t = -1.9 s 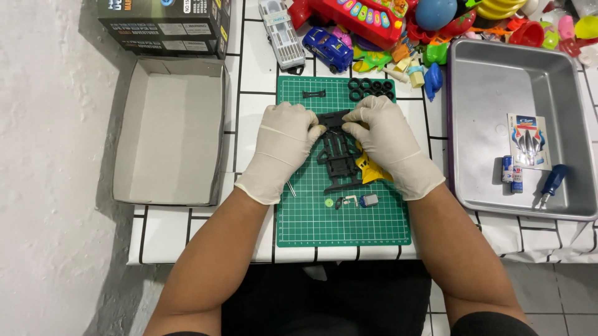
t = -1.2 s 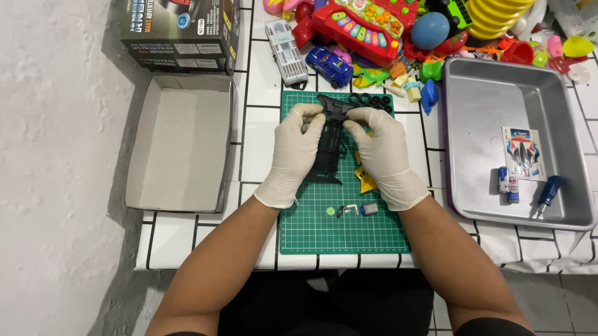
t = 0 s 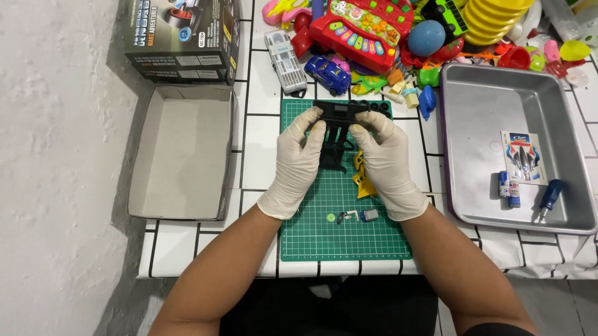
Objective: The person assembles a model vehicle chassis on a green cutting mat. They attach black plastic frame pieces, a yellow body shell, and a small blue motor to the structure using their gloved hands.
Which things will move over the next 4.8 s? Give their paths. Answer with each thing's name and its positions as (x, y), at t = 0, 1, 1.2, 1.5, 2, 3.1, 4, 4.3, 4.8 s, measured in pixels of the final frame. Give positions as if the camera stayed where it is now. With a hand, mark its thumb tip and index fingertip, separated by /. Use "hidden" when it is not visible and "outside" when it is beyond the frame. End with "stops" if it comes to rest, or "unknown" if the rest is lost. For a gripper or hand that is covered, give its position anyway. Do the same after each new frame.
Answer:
black plastic car chassis: (335, 136) (341, 136) (341, 136) (340, 137) (337, 137) (332, 143) (330, 154) (335, 158) (334, 159)
left hand: (322, 121)/(326, 111) (335, 132)/(332, 115) (333, 130)/(332, 114) (338, 132)/(335, 117) (330, 129)/(329, 119) (320, 118)/(321, 115) (324, 122)/(323, 121) (335, 127)/(330, 126) (335, 129)/(329, 130)
right hand: (351, 126)/(355, 115) (356, 131)/(358, 118) (355, 132)/(357, 119) (354, 131)/(356, 119) (349, 134)/(351, 123) (352, 121)/(376, 94) (338, 139)/(338, 114) (339, 146)/(335, 124) (341, 143)/(337, 128)

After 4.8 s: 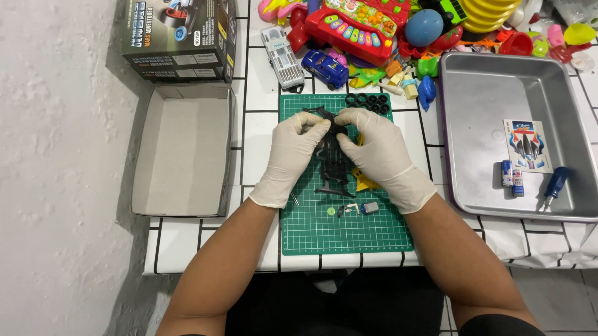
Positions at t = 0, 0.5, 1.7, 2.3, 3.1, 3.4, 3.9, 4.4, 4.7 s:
L-shaped metal contact strip: (353, 205) (353, 205) (353, 205) (353, 205) (353, 205) (351, 202) (348, 196) (344, 189) (340, 122)
left hand: (333, 122)/(327, 124) (286, 98)/(286, 92) (300, 107)/(305, 106) (300, 108)/(306, 110) (307, 109)/(312, 113) (314, 115)/(318, 116) (316, 116)/(321, 115) stops
right hand: (339, 136)/(335, 121) (336, 142)/(335, 133) (336, 138)/(331, 127) (360, 109)/(354, 94) (352, 136)/(350, 139) (350, 199)/(348, 198) (347, 206)/(347, 204) (347, 189)/(344, 191) (342, 124)/(344, 124)

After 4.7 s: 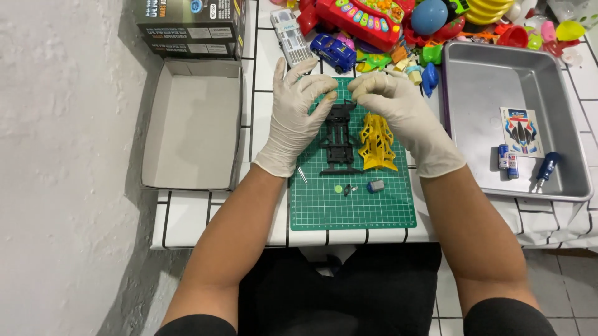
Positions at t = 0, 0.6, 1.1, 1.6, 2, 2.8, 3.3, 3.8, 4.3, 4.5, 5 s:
L-shaped metal contact strip: (353, 97) (346, 95) (343, 93) (353, 104) (348, 95) (351, 95) (346, 145) hidden hidden hidden (338, 153)
left hand: (335, 90)/(336, 86) (346, 94)/(344, 90) (342, 92)/(339, 91) (356, 103)/(352, 101) (348, 95)/(346, 91) (351, 102)/(355, 90) (336, 128)/(337, 105) stops
right hand: (356, 99)/(358, 99) (350, 97)/(345, 94) (354, 95)/(353, 87) (356, 96)/(346, 86) (350, 101)/(345, 80) (357, 92)/(359, 92) (351, 145)/(355, 150) (349, 145)/(351, 151) (349, 140)/(350, 145) (350, 140)/(350, 144) (348, 140)/(342, 136)

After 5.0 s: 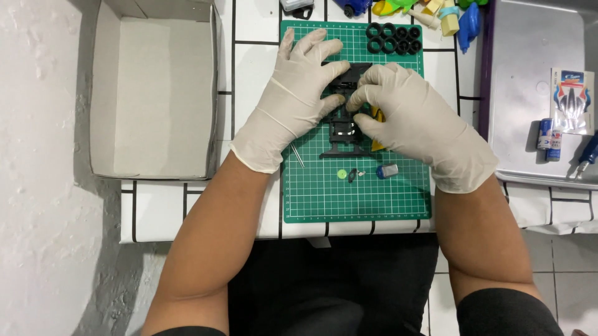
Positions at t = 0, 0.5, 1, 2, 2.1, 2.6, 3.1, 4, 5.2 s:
small metal contact clip: (361, 174) (361, 174) (361, 174) (379, 93) (375, 66) (371, 71) (366, 75) (364, 78) (350, 117)
left hand: (339, 100)/(346, 69) (351, 81)/(354, 70) (359, 81)/(358, 69) (365, 78)/(365, 71) (368, 78)/(367, 66) (367, 75)/(370, 68) (360, 69)/(364, 73) (365, 82)/(373, 61) (337, 87)/(352, 48)
right hand: (358, 116)/(351, 110) (366, 87)/(378, 80) (364, 131)/(378, 129) (380, 93)/(387, 99) (376, 65)/(383, 64) (374, 69)/(377, 71) (372, 76)/(379, 68) (366, 80)/(372, 79) (353, 119)/(351, 119)

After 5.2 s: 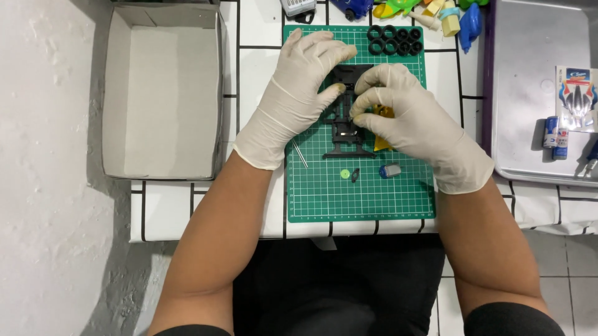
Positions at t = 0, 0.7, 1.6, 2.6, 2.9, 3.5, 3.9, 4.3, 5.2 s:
left hand: (340, 89)/(354, 51) (339, 97)/(356, 67) stops
right hand: (355, 120)/(354, 120) (345, 123)/(350, 122) (349, 126)/(348, 121) (345, 127)/(347, 121) (346, 127)/(347, 121) (346, 127)/(345, 123) (347, 124)/(347, 118) (351, 120)/(349, 122) (372, 107)/(358, 103)

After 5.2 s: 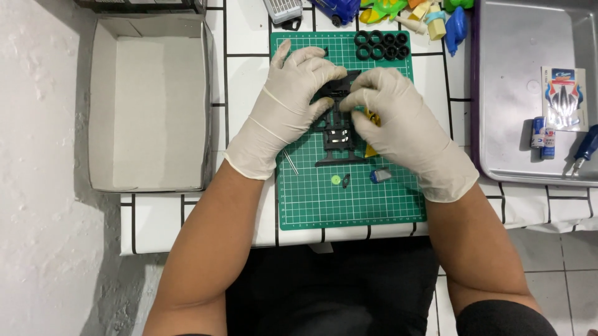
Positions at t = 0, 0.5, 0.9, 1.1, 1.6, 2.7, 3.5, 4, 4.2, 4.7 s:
left hand: (328, 105)/(344, 77) (328, 72)/(331, 59) (328, 66)/(331, 60) (326, 60)/(329, 60) (319, 57)/(321, 57) (309, 50)/(311, 53) (306, 54)/(308, 59) (296, 54)/(299, 64) stops
right hand: (359, 113)/(345, 109) (368, 84)/(359, 81) (384, 68)/(381, 66) (393, 61)/(391, 70) (395, 60)/(389, 72) (411, 50)/(406, 56) (435, 45)/(422, 40) (426, 41)/(422, 44) (422, 42)/(417, 43) (422, 43)/(416, 44)

